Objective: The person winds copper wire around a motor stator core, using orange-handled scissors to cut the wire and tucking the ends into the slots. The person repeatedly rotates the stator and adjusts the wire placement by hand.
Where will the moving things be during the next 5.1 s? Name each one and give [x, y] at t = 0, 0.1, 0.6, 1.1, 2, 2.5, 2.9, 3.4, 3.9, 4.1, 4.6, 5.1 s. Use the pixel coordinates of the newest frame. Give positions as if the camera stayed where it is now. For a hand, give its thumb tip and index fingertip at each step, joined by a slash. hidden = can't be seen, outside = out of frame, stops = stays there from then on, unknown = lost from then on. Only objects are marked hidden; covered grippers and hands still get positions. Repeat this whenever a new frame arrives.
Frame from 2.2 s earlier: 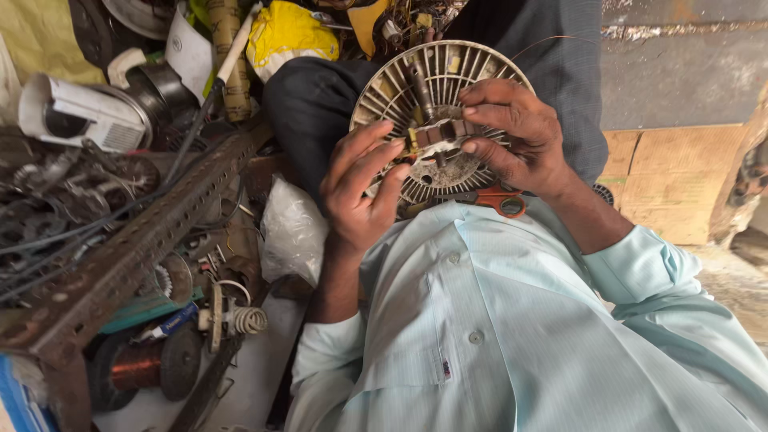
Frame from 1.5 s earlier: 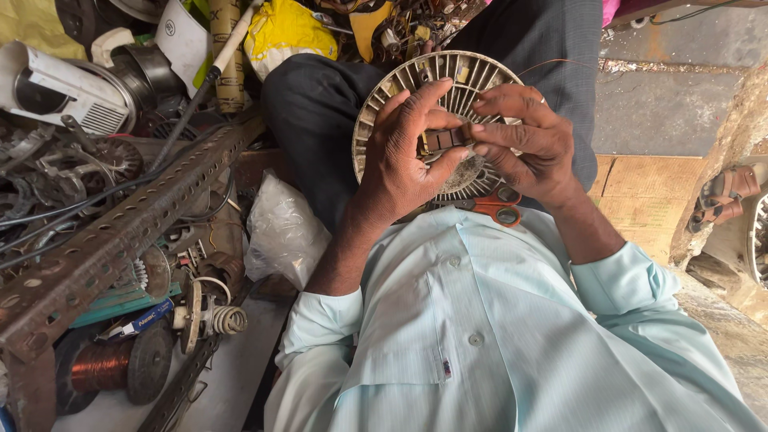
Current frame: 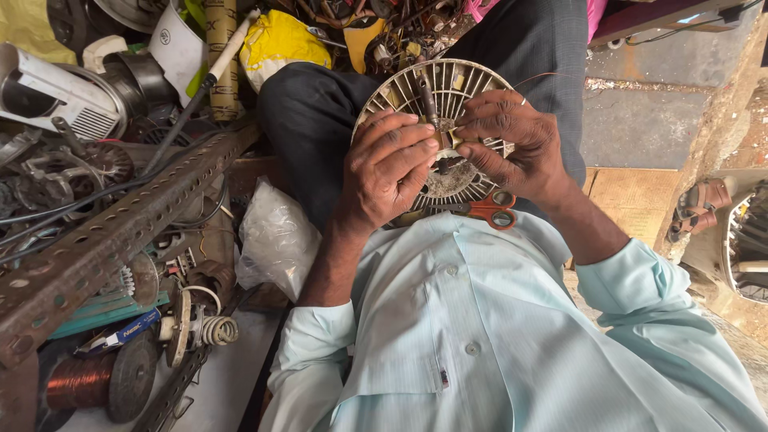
motor stator with steel shaft: [442, 139] [446, 135] [452, 135] [452, 136] [452, 136] [452, 136] [452, 136] [452, 136] [452, 136] [452, 136] [476, 125] [460, 126]
thin copper wire strand: [534, 77] [530, 78] hidden hidden hidden hidden hidden hidden hidden hidden [516, 53] [517, 60]
left hand: [433, 157]/[434, 145] [434, 155]/[435, 140] [445, 146]/[444, 138] [397, 160]/[394, 140] [427, 174]/[411, 157] [449, 117]/[439, 104] [455, 156]/[466, 153] [459, 121]/[452, 114] [471, 167]/[470, 154] [458, 165]/[457, 154] [473, 144]/[477, 137] [447, 146]/[438, 137]
right hand: [460, 157]/[461, 135] [465, 149]/[462, 131] [473, 143]/[476, 134] [489, 104]/[461, 107] [445, 58]/[444, 52] [476, 160]/[468, 149] [490, 205]/[480, 191] [470, 67]/[471, 61] [524, 130]/[524, 124] [484, 81]/[485, 78] [487, 150]/[490, 137] [473, 147]/[482, 127]

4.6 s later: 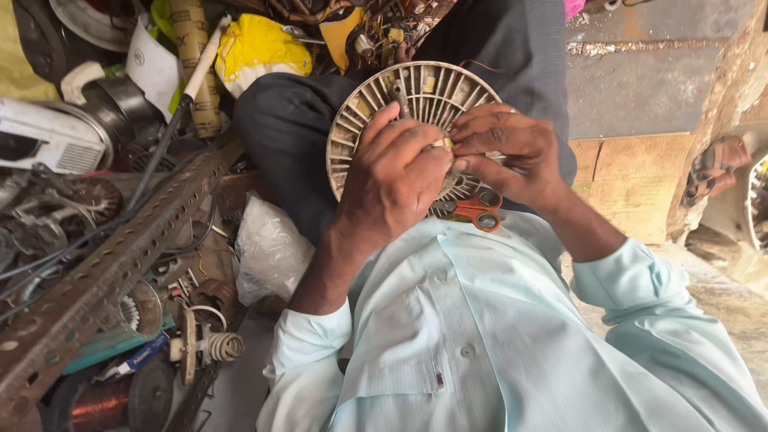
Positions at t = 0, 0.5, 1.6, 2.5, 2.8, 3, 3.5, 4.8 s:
motor stator with steel shaft: [440, 146] [420, 155] [405, 163] [391, 180] stops
thin copper wire strand: [475, 64] [476, 71] [502, 48] hidden hidden hidden hidden hidden
left hand: [442, 163]/[445, 156] [413, 170]/[403, 162] [408, 165]/[405, 155] [418, 187]/[415, 180] [405, 136]/[407, 128] [430, 190]/[435, 175] [431, 187]/[405, 130] [432, 179]/[434, 173]
right hand: [459, 166]/[459, 152] [443, 164]/[449, 144] [442, 152]/[430, 131] [443, 105]/[446, 90] [454, 208]/[459, 200] [486, 135]/[485, 121] [480, 179]/[484, 173] [454, 103]/[457, 93]

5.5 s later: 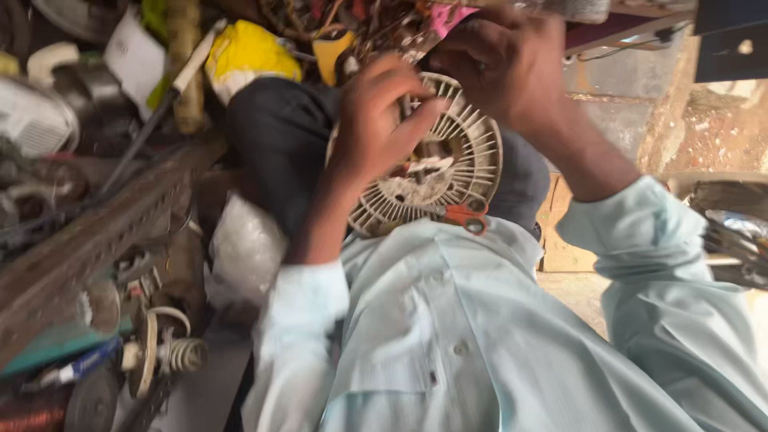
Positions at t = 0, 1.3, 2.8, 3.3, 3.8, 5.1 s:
motor stator with steel shaft: [426, 152] [406, 146] [412, 153] [417, 146] stops
orange-handled scissors: [460, 215] [460, 215] [438, 226] [441, 209] [438, 197] [450, 227]
thin copper wire strand: hidden [484, 72] [507, 60] stops
left hand: [434, 110]/[418, 101] [374, 158]/[378, 144] [392, 164]/[400, 159] [390, 170]/[401, 161] [393, 168]/[409, 156] [335, 154]/[325, 124]
right hand: [445, 65]/[450, 56] [446, 172]/[444, 142] [465, 241]/[429, 218] [471, 220]/[423, 206] [468, 211]/[413, 192] [478, 251]/[430, 225]

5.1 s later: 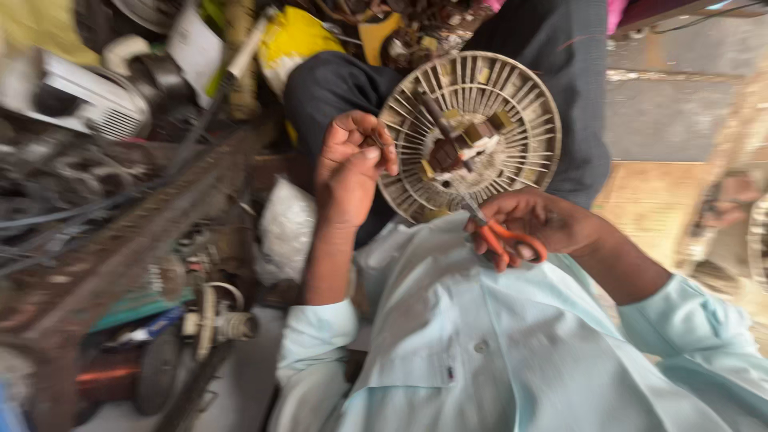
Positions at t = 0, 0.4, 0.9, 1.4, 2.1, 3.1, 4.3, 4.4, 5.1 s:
orange-handled scissors: [494, 232] [464, 212] [457, 214] [490, 240] [501, 204] [498, 194] stops
left hand: [378, 152]/[370, 123] [411, 185]/[419, 175] [410, 183]/[422, 177] [342, 157]/[336, 142] outside [453, 169]/[421, 109] [460, 157]/[461, 146] [442, 142]/[438, 114] [475, 167]/[485, 153]
right hand: [525, 258]/[472, 228] [489, 230]/[452, 211] [479, 230]/[444, 209] [501, 253]/[468, 222] [512, 217]/[510, 207] [498, 168]/[503, 145] [495, 133]/[477, 113] [496, 129]/[481, 120] [534, 134]/[532, 124]

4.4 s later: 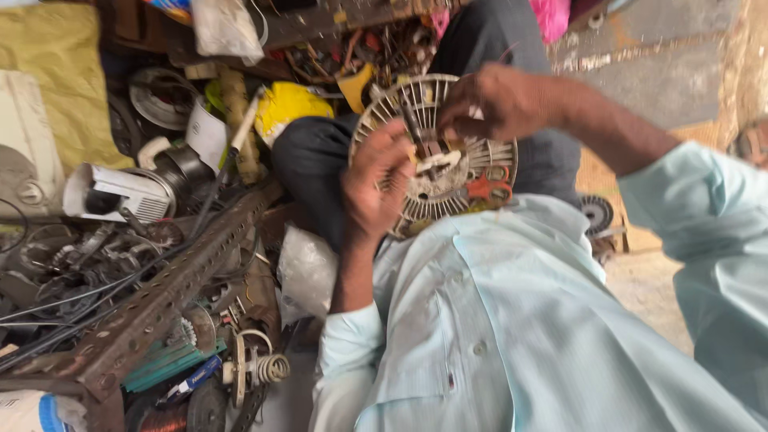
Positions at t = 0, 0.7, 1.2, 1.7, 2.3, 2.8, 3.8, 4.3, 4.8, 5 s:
motor stator with steel shaft: [431, 146] [415, 156] [415, 156] [415, 156] [415, 156] [415, 156] [415, 156] [415, 156] [434, 143] [432, 136]
left hand: [406, 157]/[394, 134] [443, 173]/[448, 158] [426, 148]/[415, 127] [412, 125]/[410, 116] [410, 125]/[401, 119] [409, 125]/[402, 118] [409, 167]/[404, 155] [397, 180]/[372, 152] [429, 154]/[429, 143] [428, 153]/[427, 139]
right hand: [455, 135]/[440, 131] [491, 132]/[486, 124] [499, 188]/[483, 184] [491, 184]/[504, 186] [477, 203]/[460, 191] [452, 176]/[458, 167] [446, 87]/[444, 81] [542, 115]/[521, 89] [454, 148]/[453, 133] [451, 141]/[450, 128]

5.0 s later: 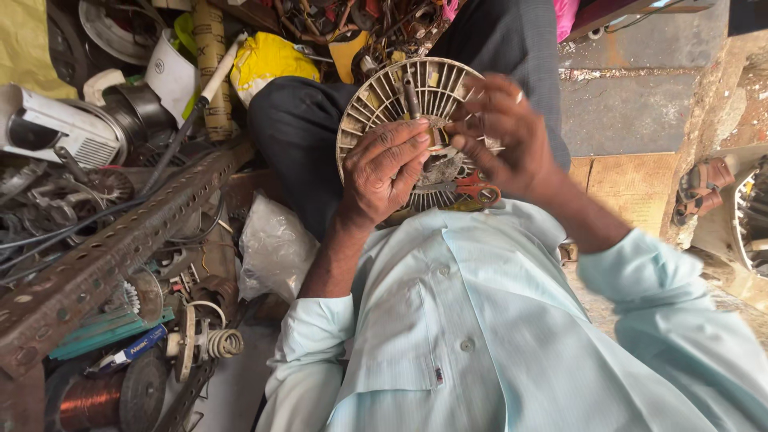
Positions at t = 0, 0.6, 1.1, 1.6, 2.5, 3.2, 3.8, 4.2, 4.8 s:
motor stator with steel shaft: [436, 136] [430, 151] [430, 151] [430, 151] [430, 151] [439, 175] [439, 175] [440, 169] [443, 166]
thin copper wire strand: hidden hidden hidden hidden hidden [515, 149] [504, 166] [500, 166] [505, 159]
left hand: [427, 150]/[428, 135] [442, 103]/[430, 95] [426, 124]/[427, 118] [436, 175]/[436, 161] [380, 175]/[365, 143] [417, 220]/[412, 196] [434, 213]/[443, 191] [463, 214]/[481, 190] [463, 209]/[484, 189]
right hand: [452, 141]/[454, 128] [451, 91]/[453, 80] [447, 73]/[449, 66] [447, 115]/[455, 104] [505, 86]/[516, 34] [481, 206]/[477, 178] [470, 211]/[469, 185] [472, 209]/[468, 188] [476, 206]/[470, 181]

